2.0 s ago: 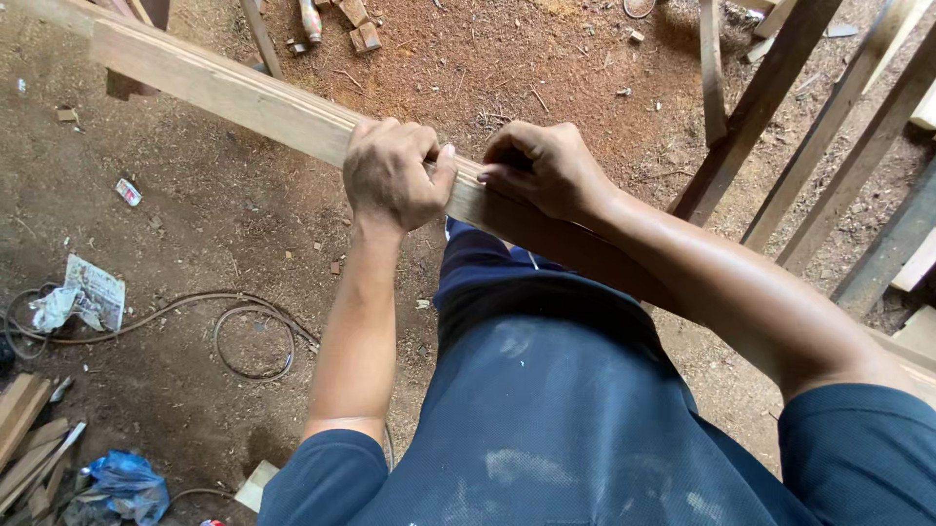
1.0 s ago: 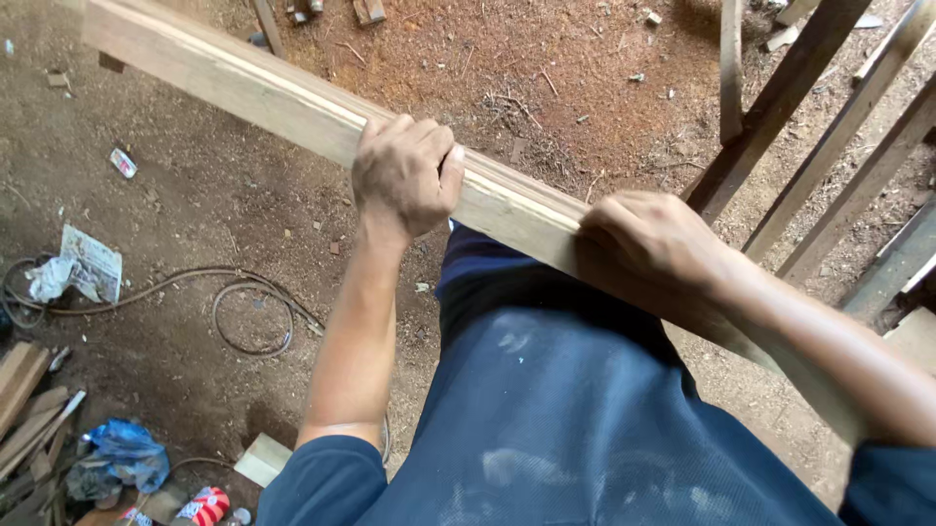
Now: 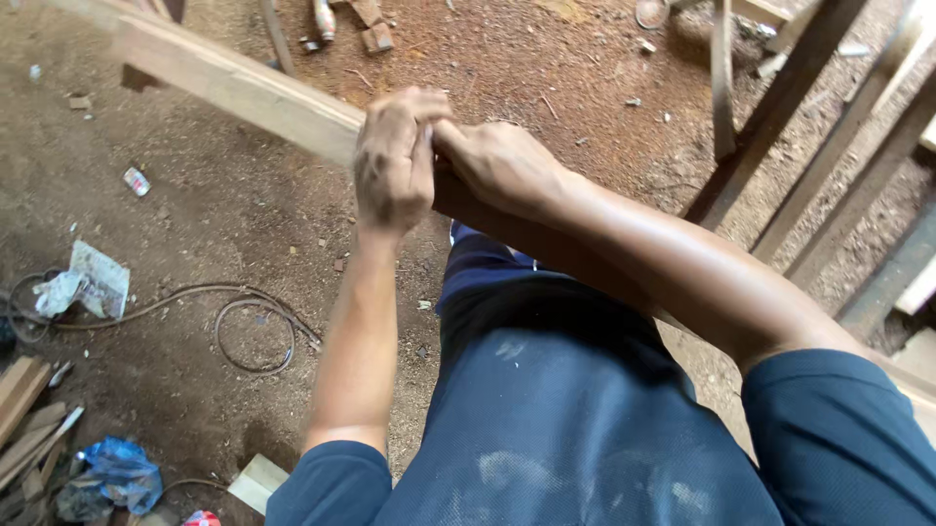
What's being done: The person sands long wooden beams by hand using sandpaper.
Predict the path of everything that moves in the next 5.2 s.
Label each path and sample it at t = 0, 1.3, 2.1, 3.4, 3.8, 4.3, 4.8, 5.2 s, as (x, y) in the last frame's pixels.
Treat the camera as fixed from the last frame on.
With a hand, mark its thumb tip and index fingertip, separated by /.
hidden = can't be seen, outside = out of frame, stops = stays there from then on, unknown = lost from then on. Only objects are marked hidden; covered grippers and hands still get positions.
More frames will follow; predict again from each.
long pale wooden beam: (534, 231) (475, 197) (461, 196) (276, 151) (286, 150) (299, 152) (489, 239) (516, 244)
folded piece of sandpaper: hidden (438, 138) (465, 161) (326, 123) (261, 92) (351, 142) (456, 184) (444, 204)
left hand: (429, 124)/(440, 117) (337, 96)/(338, 83) (325, 95)/(298, 47) (173, 96)/(125, 70) (191, 98)/(141, 71) (197, 92)/(151, 64) (320, 234)/(327, 213) (381, 194)/(395, 142)
right hand: (446, 161)/(457, 146) (445, 151)/(451, 143) (464, 166)/(458, 155) (317, 128)/(325, 122) (252, 95)/(254, 88) (357, 137)/(360, 132) (459, 180)/(459, 167) (444, 244)/(443, 215)

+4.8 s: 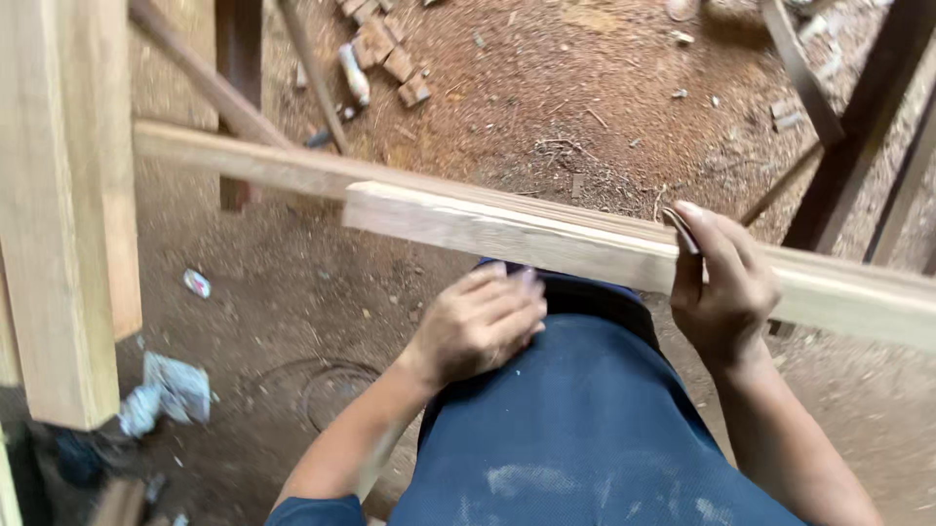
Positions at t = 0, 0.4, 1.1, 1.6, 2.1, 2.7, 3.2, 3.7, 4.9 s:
long pale wooden beam: (746, 281) (742, 275) (736, 273) (786, 287) (868, 301) (924, 292) (912, 292) (921, 302) (763, 284)
folded piece of sandpaper: (680, 229) (629, 246) outside outside outside outside outside outside outside
left hand: (535, 308)/(540, 286) (595, 255)/(588, 199) (587, 255)/(581, 186) (674, 316)/(744, 261) (760, 355)/(846, 293) (842, 336)/(935, 240) (848, 325)/(924, 251) (866, 323)/(911, 254) (682, 279)/(626, 230)
right hand: (679, 225)/(684, 214) (633, 286)/(630, 257) outside/(923, 317) outside/(920, 333) outside/(935, 314) outside outside outside outside

